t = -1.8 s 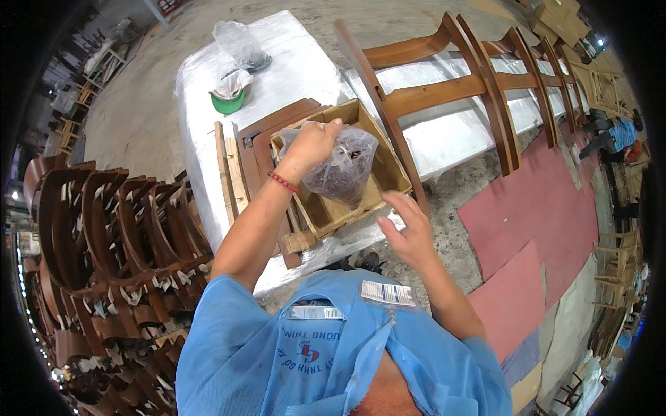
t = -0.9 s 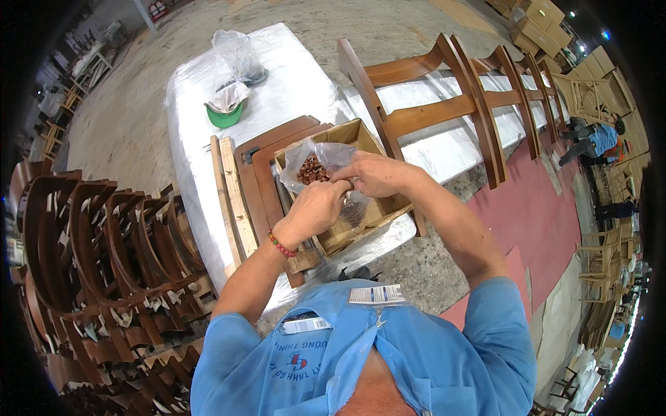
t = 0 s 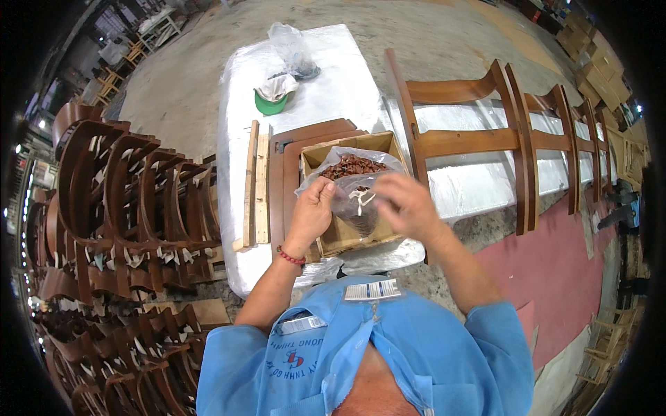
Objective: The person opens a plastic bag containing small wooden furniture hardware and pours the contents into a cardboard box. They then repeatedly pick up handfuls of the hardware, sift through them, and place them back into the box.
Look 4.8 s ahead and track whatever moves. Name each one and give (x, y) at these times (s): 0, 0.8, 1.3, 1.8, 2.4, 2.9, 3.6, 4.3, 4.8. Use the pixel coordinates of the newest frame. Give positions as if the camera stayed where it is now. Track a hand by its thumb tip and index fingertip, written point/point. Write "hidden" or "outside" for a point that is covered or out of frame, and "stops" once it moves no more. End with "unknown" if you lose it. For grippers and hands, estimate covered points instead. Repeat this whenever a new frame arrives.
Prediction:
clear plastic bag of brown hardware: (352, 187) (350, 182) (348, 185) (354, 186) (479, 260) (401, 275) (380, 247) (387, 257) (385, 258)
bunch of small brown hardware pieces: (352, 175) (344, 175) (368, 187) (372, 200) (433, 174) (413, 270) (403, 265) (359, 196) (359, 196)
small white tie string: (362, 198) (452, 253) hidden hidden hidden hidden hidden hidden hidden
left hand: (333, 183)/(336, 192) (355, 195)/(340, 192) (366, 238)/(368, 237) (387, 171)/(381, 169) unknown
right hand: (378, 204)/(376, 186) (456, 253)/(454, 253) (431, 296)/(440, 289) (417, 300)/(418, 295) (458, 231)/(434, 208) unknown

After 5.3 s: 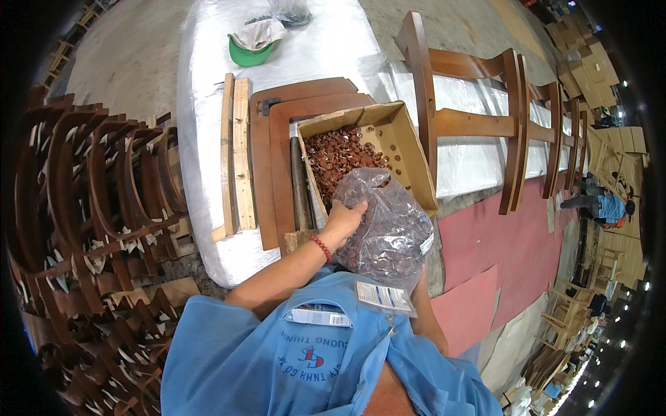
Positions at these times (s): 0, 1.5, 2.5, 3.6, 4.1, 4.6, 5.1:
clear plastic bag of brown hardware: (383, 227) (381, 230) (397, 233) (455, 279) (478, 154) outside (301, 48)
left hand: (360, 201)/(348, 202) (362, 212)/(352, 211) (360, 230)/(347, 233) (399, 291)/(399, 283) outside outside (272, 17)/(271, 14)
right hand: (419, 243)/(401, 238) (395, 200)/(388, 192) (451, 217)/(440, 209) (519, 279)/(514, 270) (601, 119)/(585, 104) outside (335, 23)/(336, 30)

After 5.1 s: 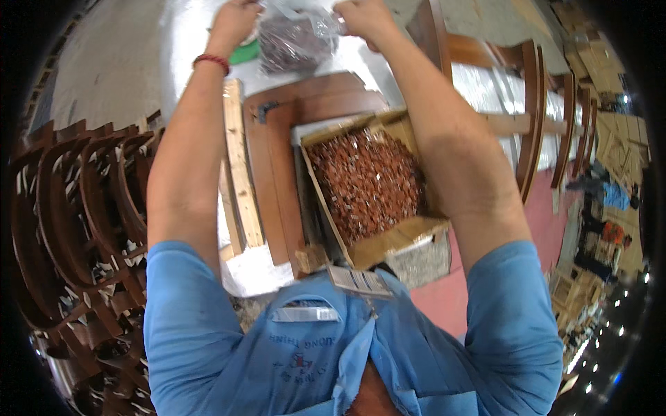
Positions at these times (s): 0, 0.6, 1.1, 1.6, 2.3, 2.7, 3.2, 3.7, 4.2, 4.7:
bunch of small brown hardware pieces: (364, 182) (367, 181) (366, 180) (385, 194) (370, 194) (368, 178) (368, 179) (374, 183) (370, 183) (379, 187)
left hand: (259, 7)/(257, 2) (320, 236)/(315, 227) (332, 259)/(326, 252) (357, 195)/(362, 182) (347, 180)/(370, 176) (377, 175)/(357, 153) (396, 218)/(393, 188) (382, 230)/(381, 207) (349, 199)/(328, 199) (293, 267)/(296, 252)
right hand: (338, 10)/(339, 19) (366, 216)/(354, 196) (383, 191)/(379, 172) (423, 162)/(395, 165) (433, 178)/(416, 173) (426, 189)/(418, 182) (422, 197)/(416, 189) (409, 204)/(404, 194) (396, 185)/(401, 173) (402, 197)/(399, 187)

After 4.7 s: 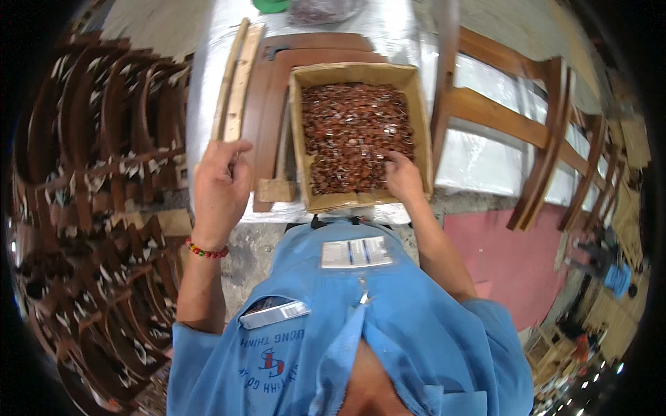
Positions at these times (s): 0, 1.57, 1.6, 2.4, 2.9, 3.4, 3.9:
left hand: (235, 162)/(243, 147) (420, 281)/(421, 276) (419, 281)/(418, 277) (394, 182)/(391, 177) (389, 189)/(385, 187) (360, 257)/(355, 256) (365, 219)/(375, 212)
right hand: (387, 163)/(387, 154) (391, 291)/(386, 289) (390, 288)/(385, 286) (369, 244)/(371, 243) (401, 275)/(401, 274) (387, 230)/(390, 224) (443, 256)/(441, 249)

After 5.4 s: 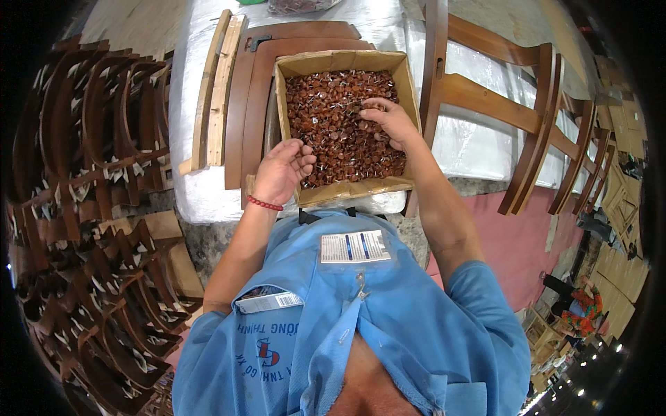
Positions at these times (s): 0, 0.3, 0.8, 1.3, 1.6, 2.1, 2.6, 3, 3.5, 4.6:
bunch of small brown hardware pieces: (349, 125) (374, 129) (361, 132) (341, 126) (337, 121) (334, 122) (335, 125) (334, 125) (327, 142) (327, 136)
left hand: (294, 144)/(299, 144) (324, 139)/(332, 143) (345, 115)/(360, 121) (325, 111)/(346, 101) (320, 105)/(344, 97) (317, 107)/(342, 100) (318, 109)/(344, 103) (320, 113)/(342, 106) (317, 128)/(333, 130) (316, 120)/(329, 125)
right hand: (361, 114)/(364, 105) (397, 111)/(372, 111) (386, 122)/(366, 114) (404, 143)/(396, 135) (374, 140)/(362, 136) (367, 140)/(358, 135) (350, 144)/(353, 131) (350, 135)/(349, 130) (377, 86)/(384, 72) (344, 99)/(359, 89)

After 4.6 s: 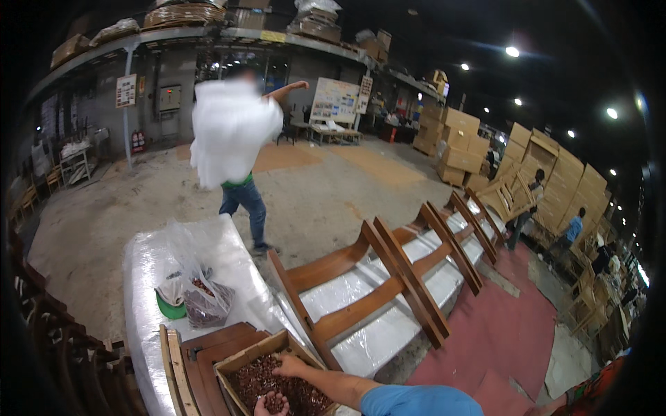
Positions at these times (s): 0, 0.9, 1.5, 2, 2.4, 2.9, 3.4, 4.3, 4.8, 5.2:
bunch of small brown hardware pieces: (274, 401) (278, 384) (274, 387) (267, 387) (271, 389) (271, 385) (268, 384) (279, 389) stops
left hand: (261, 395)/(271, 394) (254, 384)/(266, 376) (253, 385)/(264, 377) (250, 385)/(261, 376) (256, 384)/(268, 376) (256, 379)/(265, 372) (251, 379)/(261, 366) (259, 382)/(256, 380) outside outside
right hand: (271, 373)/(277, 361) (295, 364)/(280, 369) (298, 369)/(283, 370) (296, 376)/(282, 376) (282, 390)/(273, 386) (300, 377)/(290, 383) (292, 374)/(284, 378) (305, 373)/(301, 364) (299, 368)/(298, 365) (300, 375)/(298, 374)

